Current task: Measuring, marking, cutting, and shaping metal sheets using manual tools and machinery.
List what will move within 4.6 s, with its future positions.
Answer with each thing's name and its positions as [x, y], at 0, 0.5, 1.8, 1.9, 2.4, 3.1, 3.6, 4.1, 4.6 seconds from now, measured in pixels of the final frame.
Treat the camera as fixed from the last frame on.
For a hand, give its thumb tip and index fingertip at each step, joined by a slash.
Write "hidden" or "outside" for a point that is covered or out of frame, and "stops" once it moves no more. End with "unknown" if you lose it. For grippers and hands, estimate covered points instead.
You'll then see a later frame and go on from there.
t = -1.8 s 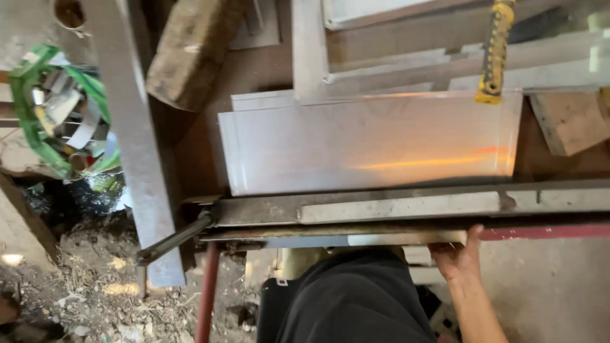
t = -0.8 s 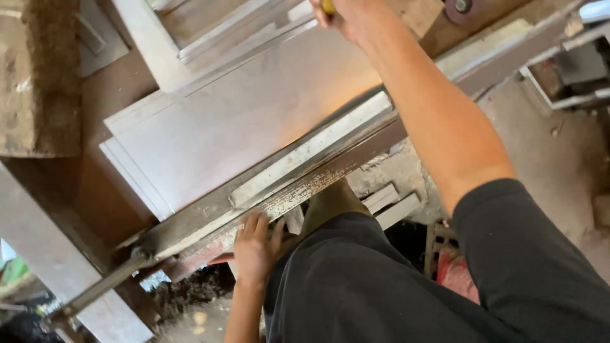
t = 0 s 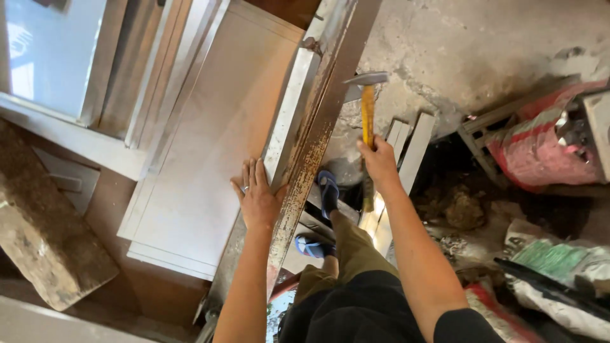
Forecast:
yellow-handled hammer: [368, 124] [350, 108] [354, 109] [345, 108] [346, 123] [336, 143] [336, 135] [338, 132] [345, 119]
right hand: [359, 139]/[362, 146] [352, 103]/[336, 118] [345, 107]/[342, 120] [347, 106]/[342, 118] [338, 117]/[335, 130] [331, 138]/[328, 150] [339, 127]/[331, 135] [340, 121]/[335, 133] [341, 110]/[339, 122]

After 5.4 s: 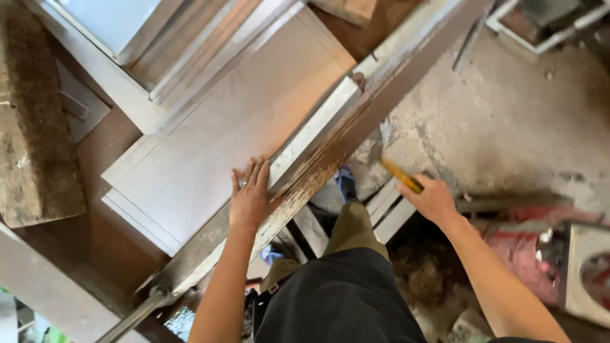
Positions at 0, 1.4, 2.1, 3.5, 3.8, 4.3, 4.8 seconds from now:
yellow-handled hammer: [404, 177] [389, 126] [378, 124] stops
left hand: [281, 200]/[264, 160] [291, 191]/[248, 178] [294, 195]/[253, 184] [294, 153]/[220, 184] [323, 179]/[265, 185] [321, 179]/[268, 186] [317, 185]/[267, 185]
right hand: [401, 182]/[412, 180] [387, 138]/[391, 121] [384, 131]/[383, 113] [384, 140]/[377, 124] [386, 139]/[381, 125] [384, 139]/[375, 121] [384, 140]/[376, 123]

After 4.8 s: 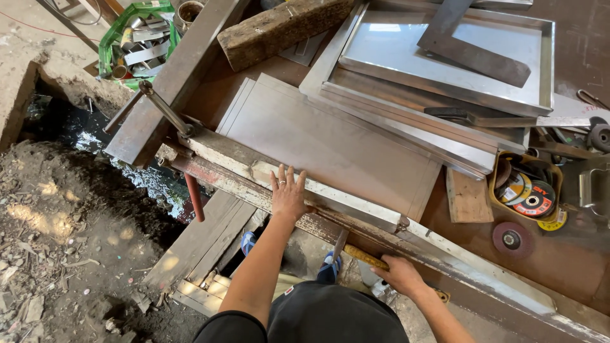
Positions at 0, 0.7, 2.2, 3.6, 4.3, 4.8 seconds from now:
yellow-handled hammer: [379, 264] [378, 266] [379, 266] [369, 251] [394, 193] [399, 194]
left hand: [314, 213]/[303, 170] [312, 214]/[303, 170] [312, 215]/[301, 171] [306, 210]/[301, 172] [259, 143]/[241, 123] [259, 137]/[245, 123]
right hand: [371, 270]/[383, 261] [370, 270]/[382, 263] [371, 271]/[384, 267] [361, 260]/[380, 265] [382, 196]/[397, 206] [389, 197]/[404, 212]

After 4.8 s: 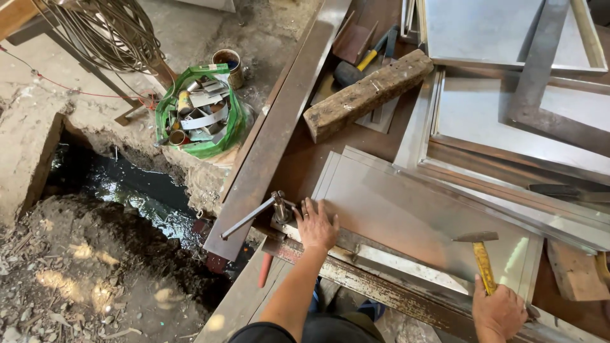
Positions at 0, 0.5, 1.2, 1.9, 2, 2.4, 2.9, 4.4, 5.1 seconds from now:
right hand: [476, 277]/[494, 295] [483, 285]/[496, 298] stops

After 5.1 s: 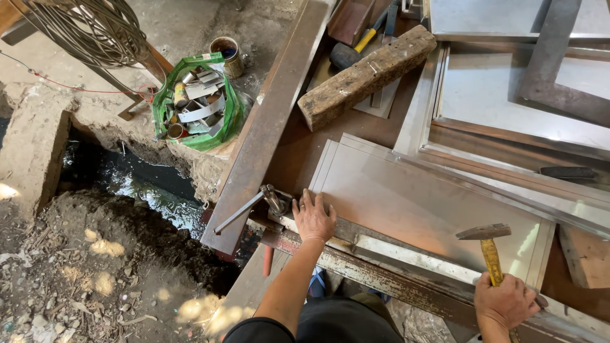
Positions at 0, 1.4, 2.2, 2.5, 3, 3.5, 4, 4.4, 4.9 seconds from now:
yellow-handled hammer: [494, 268] [494, 269] [493, 266] [492, 265] [492, 262] [420, 337] outside outside outside
left hand: [330, 208]/[319, 193] [330, 208]/[318, 195] [330, 207]/[319, 193] [330, 204]/[319, 190] [332, 203]/[320, 190] [324, 257]/[315, 246] [353, 288]/[346, 267] [361, 292]/[351, 265] [362, 293]/[351, 265]
right hand: [487, 276]/[500, 286] [490, 277]/[502, 285] [488, 274]/[501, 282] [486, 272]/[499, 280] [481, 268]/[498, 275] [399, 332]/[417, 330] outside/[419, 340] outside outside

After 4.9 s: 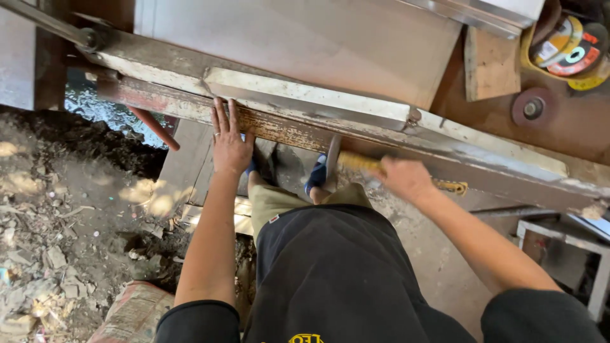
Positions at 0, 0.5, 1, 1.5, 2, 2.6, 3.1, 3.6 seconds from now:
yellow-handled hammer: [383, 169] [391, 169] [386, 181] [448, 167] [517, 113] [547, 55] stops
left hand: [253, 129]/[229, 99] [251, 129]/[227, 97] [252, 130]/[228, 99] [199, 123]/[190, 122] [176, 134]/[169, 141] [291, 78]/[281, 60] [288, 69]/[283, 55] [310, 90]/[302, 74]
right hand: [364, 180]/[384, 175] [377, 175]/[398, 170] [374, 186]/[389, 180] [435, 174]/[443, 187] [508, 113]/[506, 115] outside outside outside

